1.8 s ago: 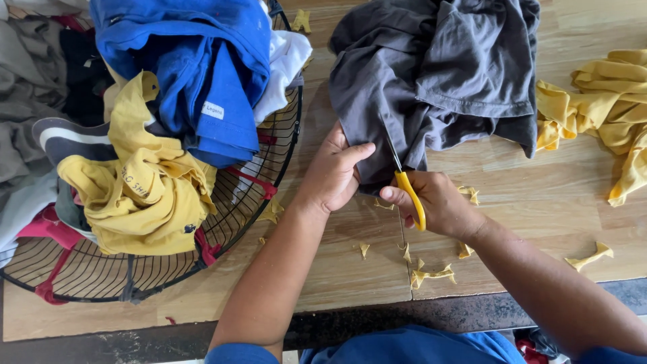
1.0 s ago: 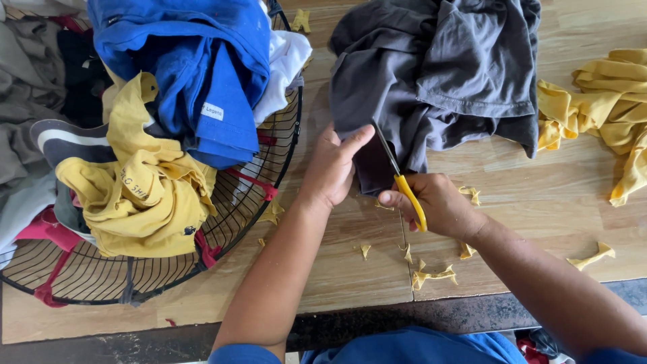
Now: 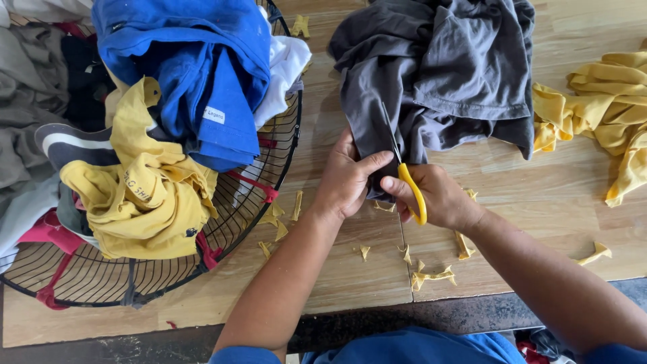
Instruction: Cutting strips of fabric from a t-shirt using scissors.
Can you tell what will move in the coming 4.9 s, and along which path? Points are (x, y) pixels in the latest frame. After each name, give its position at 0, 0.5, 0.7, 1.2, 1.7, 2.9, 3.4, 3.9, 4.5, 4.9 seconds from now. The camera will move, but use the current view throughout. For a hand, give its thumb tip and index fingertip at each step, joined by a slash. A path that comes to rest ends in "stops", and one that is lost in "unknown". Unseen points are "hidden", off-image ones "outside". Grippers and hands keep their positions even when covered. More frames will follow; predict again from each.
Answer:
yellow-handled scissors: (402, 167) (408, 181) (409, 176) (406, 179) (406, 173) (413, 170) (416, 175) (413, 172) stops
left hand: (398, 156)/(379, 131) (389, 132)/(376, 127) (393, 137)/(379, 120) (389, 137)/(375, 114) (390, 143)/(375, 114) (403, 137)/(384, 122) (396, 129)/(380, 119) (394, 126)/(376, 111) (407, 141)/(385, 111) (401, 139)/(389, 128)
right hand: (384, 181)/(403, 208) (391, 196)/(412, 220) (390, 190)/(408, 216) (387, 195)/(404, 219) (388, 190)/(407, 215) (393, 186)/(414, 206) (398, 195)/(414, 206) (397, 191)/(413, 206) (391, 182)/(409, 205) (395, 184)/(416, 204)

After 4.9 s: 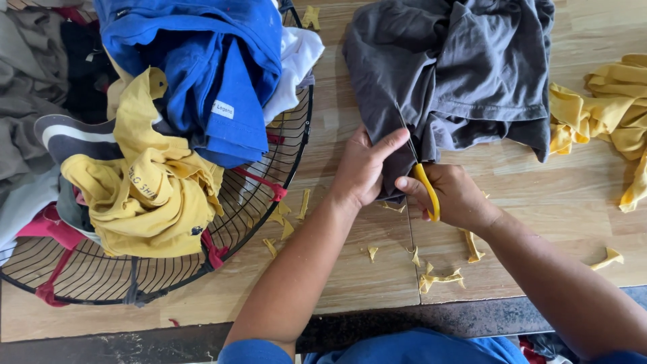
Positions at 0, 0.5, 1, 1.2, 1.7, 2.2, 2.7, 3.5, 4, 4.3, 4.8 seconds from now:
yellow-handled scissors: (418, 166) (418, 161) (416, 159) (416, 158) (419, 160) (420, 151) (431, 158) (439, 175) (501, 155) (495, 168) (468, 166)
dark grey t-shirt: (450, 81) (454, 82) (449, 80) (448, 79) (450, 80) (450, 76) (463, 79) (467, 86) (477, 69) (485, 62) (487, 58)
left hand: (410, 136)/(397, 124) (412, 133)/(395, 118) (409, 132)/(393, 120) (411, 133)/(393, 118) (409, 135)/(394, 112) (415, 142)/(385, 91) (412, 111)/(404, 108) (393, 102)/(392, 112) (394, 82)/(407, 81) (425, 57)/(434, 69) (405, 97)/(400, 78)
right hand: (401, 181)/(423, 202) (398, 177)/(418, 200) (395, 176)/(417, 199) (399, 174)/(420, 196) (402, 178)/(422, 200) (400, 171)/(419, 189) (410, 173)/(433, 197) (422, 192)/(433, 206) (520, 133)/(476, 168) (505, 157)/(473, 208) (456, 195)/(465, 192)

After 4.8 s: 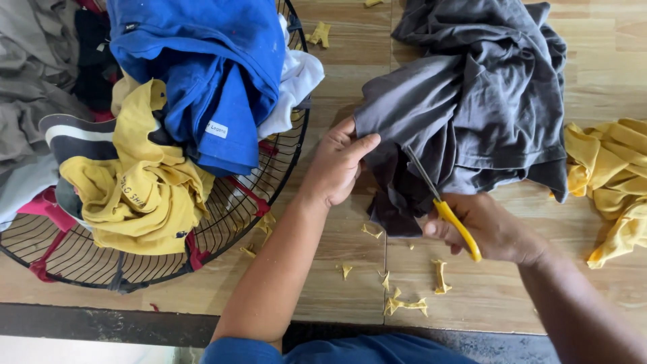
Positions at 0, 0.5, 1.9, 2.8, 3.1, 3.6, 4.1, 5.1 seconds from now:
yellow-handled scissors: (441, 204) (447, 200) (417, 201) (420, 203) (421, 205) (416, 195) (417, 194) (425, 200)
dark grey t-shirt: (470, 109) (467, 112) (455, 124) (463, 120) stops
left hand: (387, 134)/(385, 112) (373, 170)/(376, 144) (393, 185)/(359, 136) (399, 186)/(358, 132) (392, 161)/(380, 137) (386, 165)/(365, 119) (388, 174)/(364, 120) (395, 163)/(385, 140)
right hand: (424, 231)/(436, 227) (434, 212)/(444, 223) (405, 227)/(420, 225) (403, 226)/(421, 230) (404, 231)/(417, 232) (404, 222)/(410, 216) (403, 221)/(410, 217) (410, 227)/(420, 225)

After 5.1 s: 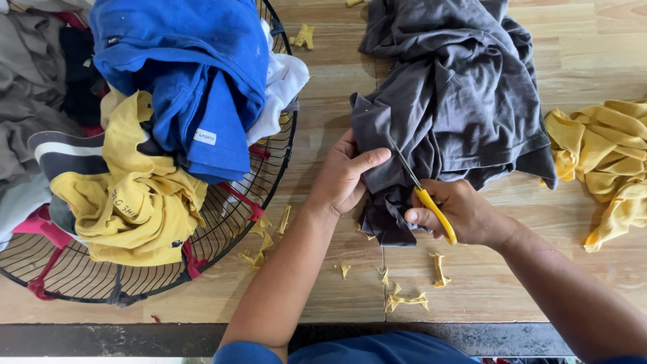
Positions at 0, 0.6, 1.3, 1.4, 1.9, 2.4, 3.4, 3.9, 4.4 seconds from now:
yellow-handled scissors: (421, 190) (420, 183) (423, 185) (424, 185) (425, 184) (432, 190) (424, 185) (422, 180) (417, 175)
left hand: (389, 154)/(378, 133) (393, 159)/(370, 131) (386, 164)/(369, 133) (389, 162)/(370, 130) (397, 170)/(378, 133) (384, 153)/(375, 139) (407, 184)/(400, 165) (410, 194)/(406, 170) (402, 187)/(396, 161)
right hand: (407, 217)/(418, 215) (409, 209)/(417, 204) (412, 218)/(420, 211) (412, 217)/(422, 208) (415, 213)/(427, 210) (422, 218)/(435, 216) (414, 214)/(426, 210) (412, 210)/(427, 209) (406, 202)/(421, 200)

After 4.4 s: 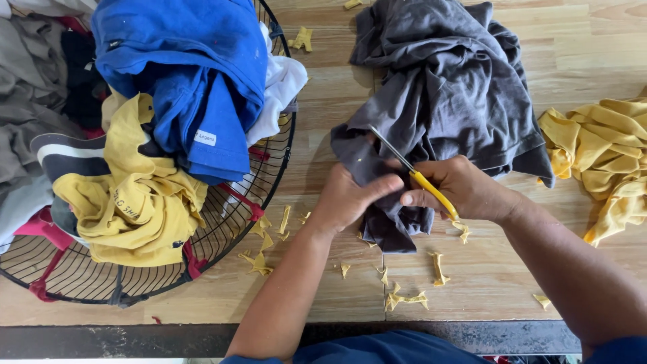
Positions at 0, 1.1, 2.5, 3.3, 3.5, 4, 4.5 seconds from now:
yellow-handled scissors: (416, 174) (422, 164) (436, 138) (433, 115) (406, 120) (421, 110) (405, 164)
small grey fabric piece: (359, 159) (363, 157) (373, 158) (372, 154) (364, 152) (364, 146) (366, 134)
left hand: (401, 186)/(395, 161) (353, 165)/(355, 150) (364, 152)/(378, 149) (356, 165)/(374, 148) (390, 163)/(375, 120) (372, 146)/(367, 134) (374, 126)/(361, 108)
right hand: (405, 201)/(420, 199) (379, 172)/(394, 148) (377, 153)/(396, 121) (392, 145)/(390, 125) (376, 155)/(374, 126) (385, 155)/(381, 118) (378, 203)/(386, 156)

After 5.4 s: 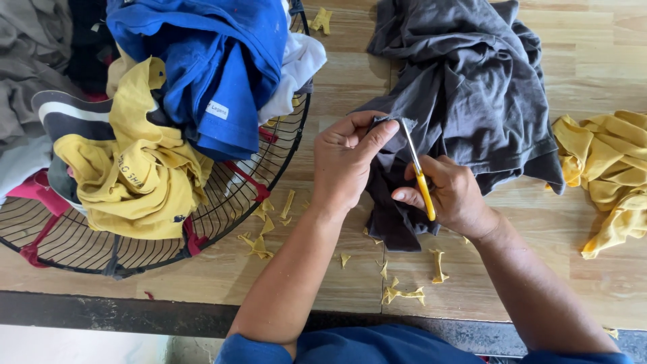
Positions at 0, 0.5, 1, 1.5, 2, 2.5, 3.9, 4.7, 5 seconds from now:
yellow-handled scissors: (420, 173) (427, 176) (432, 180) (437, 175) (440, 177) (443, 179) (444, 181) (444, 161) (448, 114)
small grey fabric piece: (391, 134) (393, 145) (393, 155) (393, 157) (394, 166) (392, 174) (383, 177) (382, 172) (385, 136)
left hand: (397, 125)/(388, 116) (399, 134)/(396, 132) (397, 143)/(396, 144) (393, 143)/(396, 142) (400, 157)/(404, 159) (402, 166)/(404, 166) (391, 175)/(381, 106) (388, 168)/(365, 92) (381, 131)/(345, 99)
right hand: (393, 197)/(406, 178) (405, 205)/(420, 185) (411, 218)/(422, 183) (421, 209)/(433, 190) (431, 214)/(444, 190) (436, 219)/(448, 189) (445, 218)/(460, 190) (437, 201)/(446, 184) (397, 144)/(410, 116)

